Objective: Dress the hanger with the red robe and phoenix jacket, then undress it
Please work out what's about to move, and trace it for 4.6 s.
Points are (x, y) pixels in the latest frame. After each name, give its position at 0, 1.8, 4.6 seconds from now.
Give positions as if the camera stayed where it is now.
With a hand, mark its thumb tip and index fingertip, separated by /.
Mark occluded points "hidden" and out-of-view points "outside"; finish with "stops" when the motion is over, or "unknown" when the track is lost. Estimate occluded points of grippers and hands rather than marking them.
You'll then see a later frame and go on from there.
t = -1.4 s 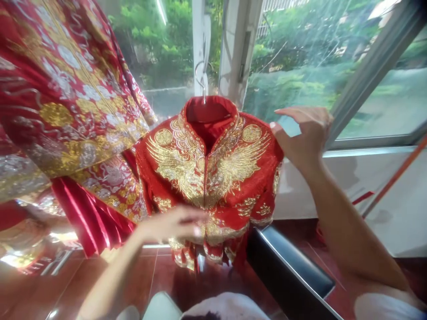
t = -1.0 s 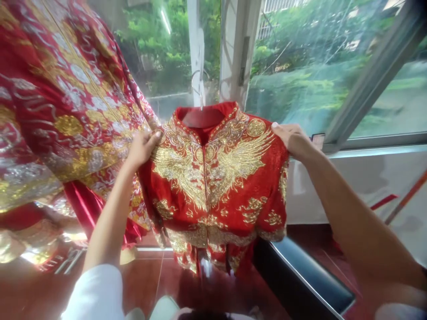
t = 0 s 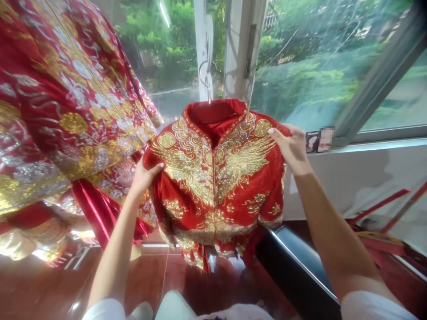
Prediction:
left hand: (163, 163)/(158, 152) (175, 132)/(160, 141) unknown
right hand: (267, 129)/(270, 134) (264, 120)/(267, 114) unknown

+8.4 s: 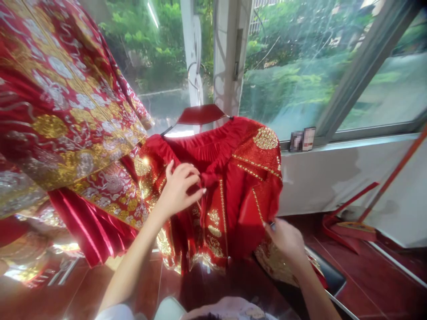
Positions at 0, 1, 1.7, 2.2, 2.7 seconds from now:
red pleated robe with gold trim: (210, 191) (210, 181) (209, 185) (206, 194) (206, 201)
left hand: (206, 191)/(201, 190) (189, 185)/(197, 188) (177, 176)/(175, 155) (133, 163)/(134, 156) (128, 160)/(131, 159)

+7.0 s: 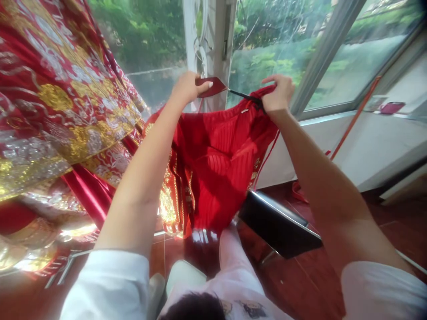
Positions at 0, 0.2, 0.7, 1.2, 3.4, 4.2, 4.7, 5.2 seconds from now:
red pleated robe with gold trim: hidden (214, 159) (212, 154) (221, 151) (229, 147) (219, 154) (213, 158) (215, 157)
left hand: (211, 84)/(202, 90) (212, 83)/(204, 89) (211, 81)/(199, 85) (172, 112)/(167, 116) (230, 88)/(223, 87) (174, 114)/(169, 104) (162, 98)/(162, 113) unknown

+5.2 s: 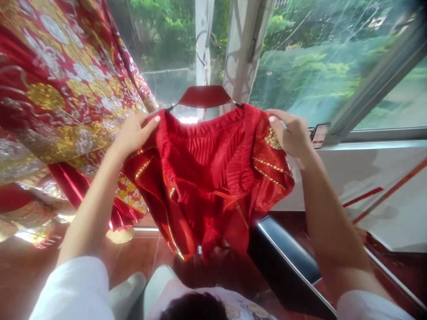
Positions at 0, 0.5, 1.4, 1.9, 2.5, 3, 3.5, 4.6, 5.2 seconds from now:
right hand: (274, 118)/(265, 122) (209, 194)/(208, 196) (197, 209)/(200, 217) (199, 168)/(202, 174) (238, 138)/(249, 136) (256, 90)/(243, 88) (251, 104)/(248, 109) (199, 169)/(197, 166) (196, 155)/(199, 163)

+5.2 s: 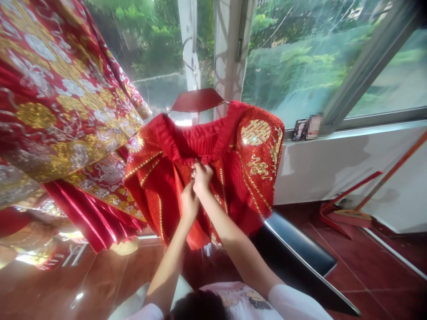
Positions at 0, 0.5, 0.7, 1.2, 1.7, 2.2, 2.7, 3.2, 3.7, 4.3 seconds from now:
left hand: (197, 189)/(198, 179) (199, 196)/(201, 201) (199, 196)/(202, 198) (198, 194)/(198, 193) (197, 179)/(196, 187) (205, 206)/(208, 218) (195, 187)/(198, 187) (190, 190)/(180, 198) (162, 205)/(155, 205) (185, 199)/(182, 218)
right hand: (195, 159)/(198, 167) (203, 194)/(208, 208) (199, 187)/(201, 197) (207, 182)/(208, 184) (207, 191)/(212, 203) (197, 196)/(197, 196) (197, 195)/(196, 197) (195, 197)/(196, 199) (195, 199)/(194, 202) (202, 197)/(202, 198)

